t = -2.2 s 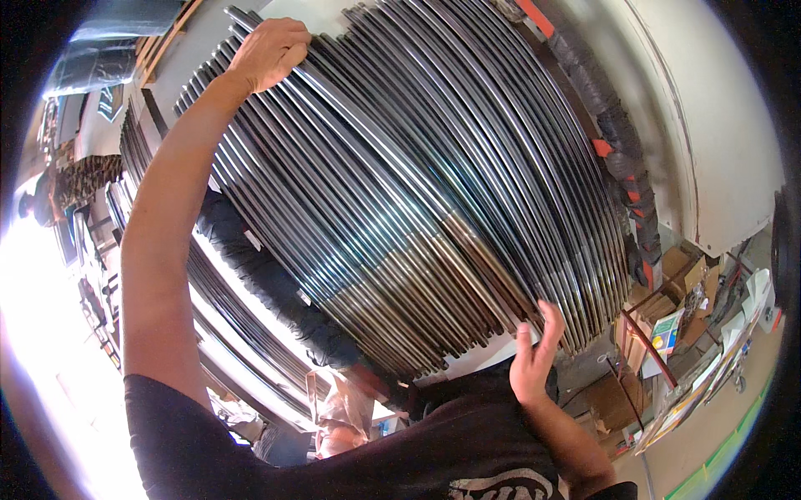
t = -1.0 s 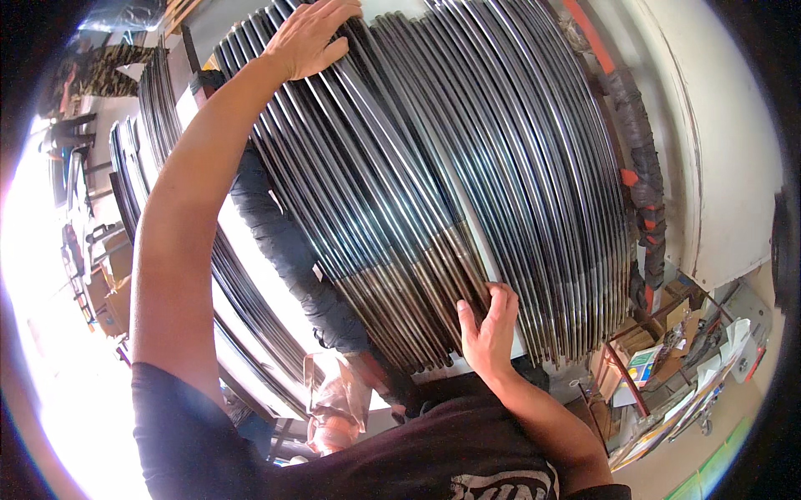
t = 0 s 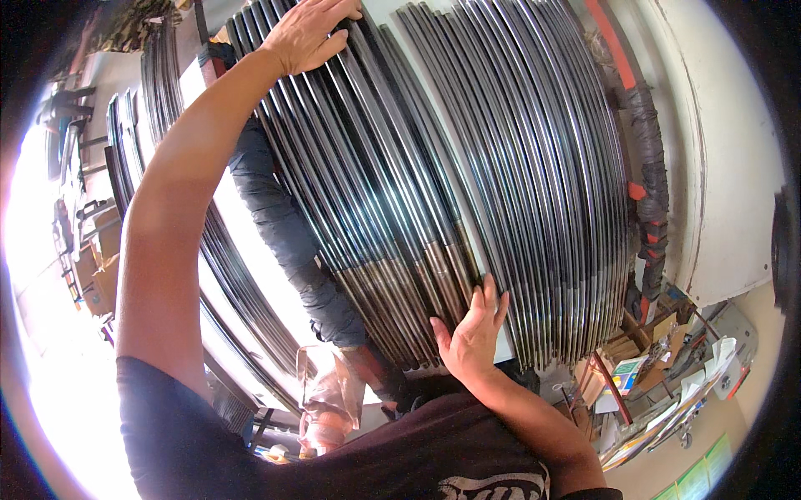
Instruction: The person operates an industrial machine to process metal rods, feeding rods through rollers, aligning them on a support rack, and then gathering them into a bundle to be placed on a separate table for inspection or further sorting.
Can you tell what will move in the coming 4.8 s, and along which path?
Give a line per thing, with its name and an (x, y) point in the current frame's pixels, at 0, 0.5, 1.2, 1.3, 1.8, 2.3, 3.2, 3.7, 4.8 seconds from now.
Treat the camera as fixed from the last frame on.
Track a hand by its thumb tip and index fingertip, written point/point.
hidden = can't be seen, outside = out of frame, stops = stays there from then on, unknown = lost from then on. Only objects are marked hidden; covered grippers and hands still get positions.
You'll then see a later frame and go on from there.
small bunch of dark metal rods: (403, 177) (392, 178) (419, 162) (419, 162) (419, 162) (419, 162) hidden hidden hidden
large batch of shiny metal rods: (544, 169) (544, 169) (544, 169) (544, 169) (544, 169) (544, 169) (535, 198) (528, 202) (525, 216)
left hand: (354, 30)/(355, 17) (355, 33)/(352, 1) (393, 57)/(397, 20) (398, 58)/(399, 21) (597, 174)/(616, 127) (528, 183)/(552, 156) (595, 119)/(599, 97) (595, 115)/(593, 94) (492, 133)/(513, 117)
right hand: (438, 319)/(476, 287) (409, 333)/(430, 292) (429, 310)/(453, 272) (430, 310)/(455, 270) (426, 314)/(443, 272) (502, 328)/(516, 298) (599, 261)/(617, 258) (596, 265)/(611, 264) (520, 313)/(559, 287)

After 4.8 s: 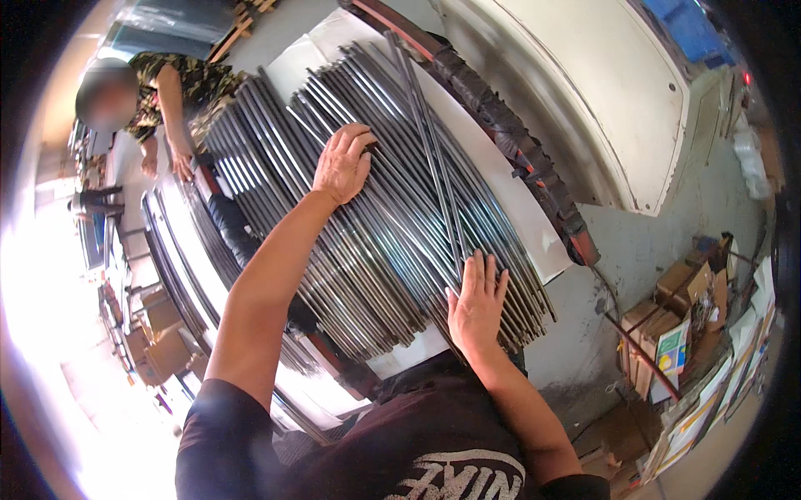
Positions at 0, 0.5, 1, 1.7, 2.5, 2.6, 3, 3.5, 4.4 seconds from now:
large batch of shiny metal rods: (423, 206) (427, 207) (434, 230) (434, 230) hidden hidden hidden hidden hidden
left hand: (365, 155)/(372, 137) (407, 195)/(400, 162) (414, 285)/(387, 260) (495, 347)/(499, 337) (710, 312)/(702, 314) (725, 303)/(717, 306) (761, 301)/(756, 301) (754, 327)/(750, 323) (718, 373)/(714, 370)
right hand: (451, 292)/(473, 256) (432, 317)/(427, 280) (531, 281)/(552, 250) (524, 360)/(524, 346) (697, 348)/(695, 336) (712, 342)/(709, 329) (748, 328)/(745, 318) (745, 341)/(741, 337) (701, 413)/(703, 406)

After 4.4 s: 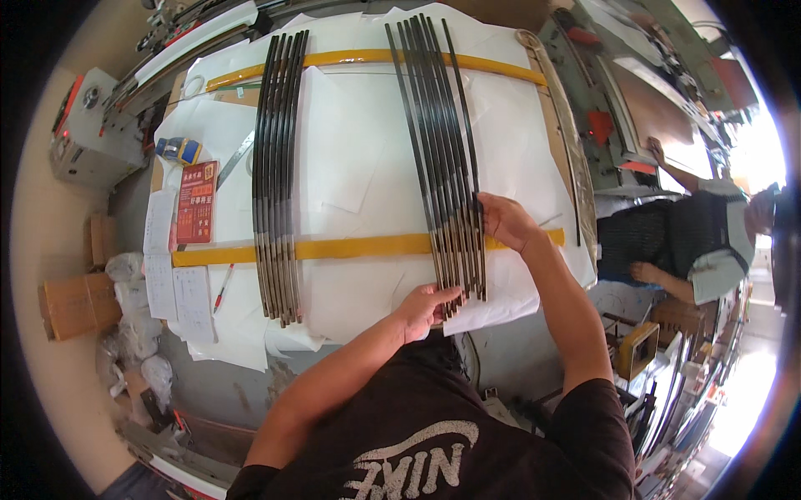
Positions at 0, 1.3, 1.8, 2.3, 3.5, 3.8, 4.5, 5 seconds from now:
bundle of black rods with metal ends: (447, 162) (450, 148) (449, 137) (408, 170) outside outside outside (212, 492)
left hand: (456, 290)/(459, 293) (478, 309)/(474, 299) (480, 308)/(470, 306) (451, 350)/(442, 335) outside outside outside outside
right hand: (481, 196)/(468, 200) (458, 108)/(415, 120) (455, 114)/(412, 116) (436, 122)/(374, 114) outside outside (202, 489)/(209, 491) (210, 483)/(213, 475)

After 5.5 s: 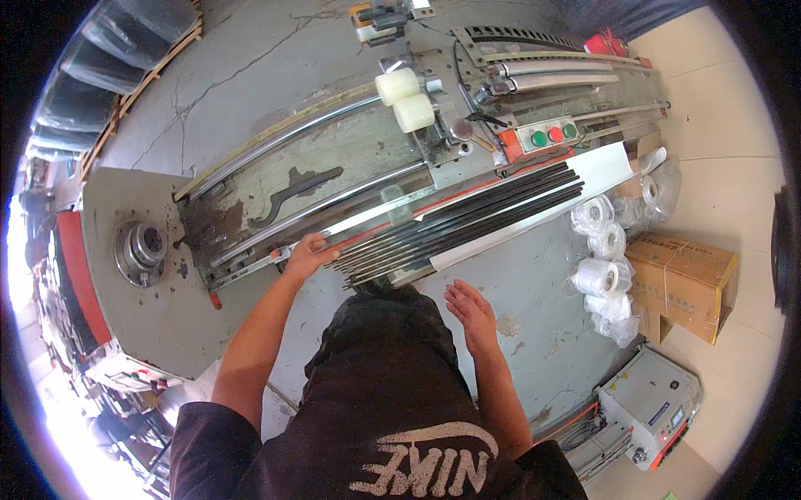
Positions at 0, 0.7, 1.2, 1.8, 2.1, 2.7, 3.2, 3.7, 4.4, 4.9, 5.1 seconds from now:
single black rod with metal end: hidden (463, 242) (475, 247) (489, 106) (483, 92) (470, 88) (469, 91) (475, 98) stops
left hand: (339, 256)/(325, 237) (350, 270)/(352, 274) (333, 301)/(334, 309) (332, 158)/(329, 160) (339, 142)/(333, 143) (350, 86)/(335, 86) (363, 116)/(361, 119) (346, 174)/(347, 161) outside (305, 38)/(308, 42) (375, 72)/(371, 68)
right hand: (461, 293)/(456, 281) (455, 244)/(453, 239) (430, 280)/(430, 271) (466, 116)/(461, 109) (454, 108)/(450, 96) (434, 106)/(429, 97) (440, 110)/(432, 99) (450, 119)/(442, 106) stops

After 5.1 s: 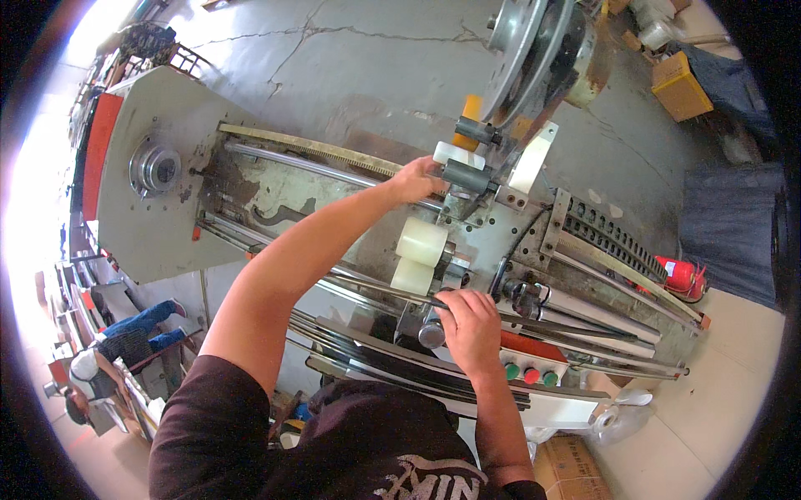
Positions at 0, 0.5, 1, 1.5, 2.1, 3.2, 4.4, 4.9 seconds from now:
single black rod with metal end: (476, 311) (467, 312) (464, 315) (467, 315) (473, 299) (474, 301) (490, 287) (521, 290)
strip of clear tape: (441, 175) (416, 205) (412, 228) (415, 224) (424, 238) (424, 234) (432, 218) hidden
left hand: (444, 180)/(447, 169) (390, 239)/(392, 241) (388, 243)/(387, 247) (383, 269)/(382, 257) (413, 287)/(394, 272) (403, 286)/(417, 237) (399, 300)/(417, 259) (398, 289)/(416, 249)
right hand: (439, 310)/(441, 297) (438, 316)/(439, 298) (438, 315)/(440, 303) (437, 319)/(439, 303) (441, 299)/(442, 283) (441, 296)/(444, 283) (459, 284)/(467, 272) (549, 399)/(588, 403)

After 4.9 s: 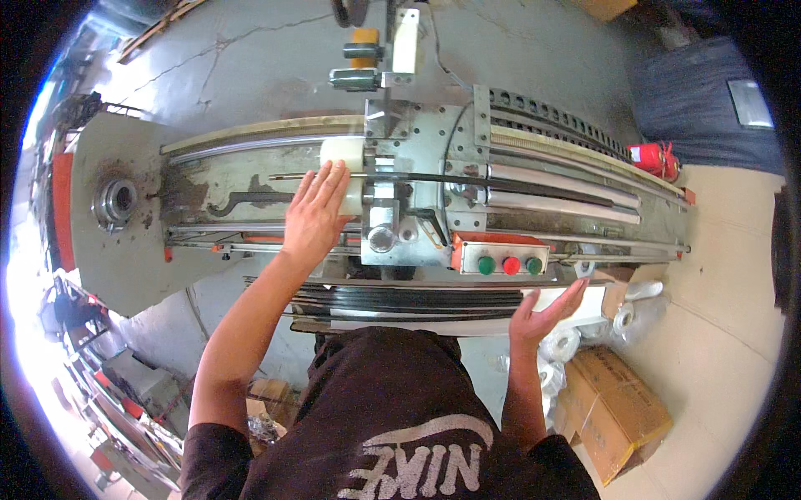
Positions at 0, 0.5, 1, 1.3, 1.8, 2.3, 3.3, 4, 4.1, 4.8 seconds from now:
single black rod with metal end: (463, 180) (434, 174) (428, 175) (417, 177) (302, 171) (278, 172) (264, 166) (296, 151) (295, 151) (287, 154)
left hand: (346, 217)/(347, 170) (356, 210)/(356, 166) (349, 209)/(348, 163) (346, 200)/(349, 163) (231, 206)/(225, 168) (188, 214)/(179, 180) (192, 209)/(176, 174) (122, 226)/(128, 219) (120, 228)/(125, 220) (112, 231)/(116, 230)
right hand: (538, 286)/(582, 277) (463, 282)/(470, 255) (401, 313)/(397, 290) (368, 309)/(365, 288) (291, 303)/(287, 279) (318, 246)/(337, 204) (428, 190)/(459, 160) (414, 187)/(443, 155) (412, 186)/(440, 154) (389, 186)/(413, 150)

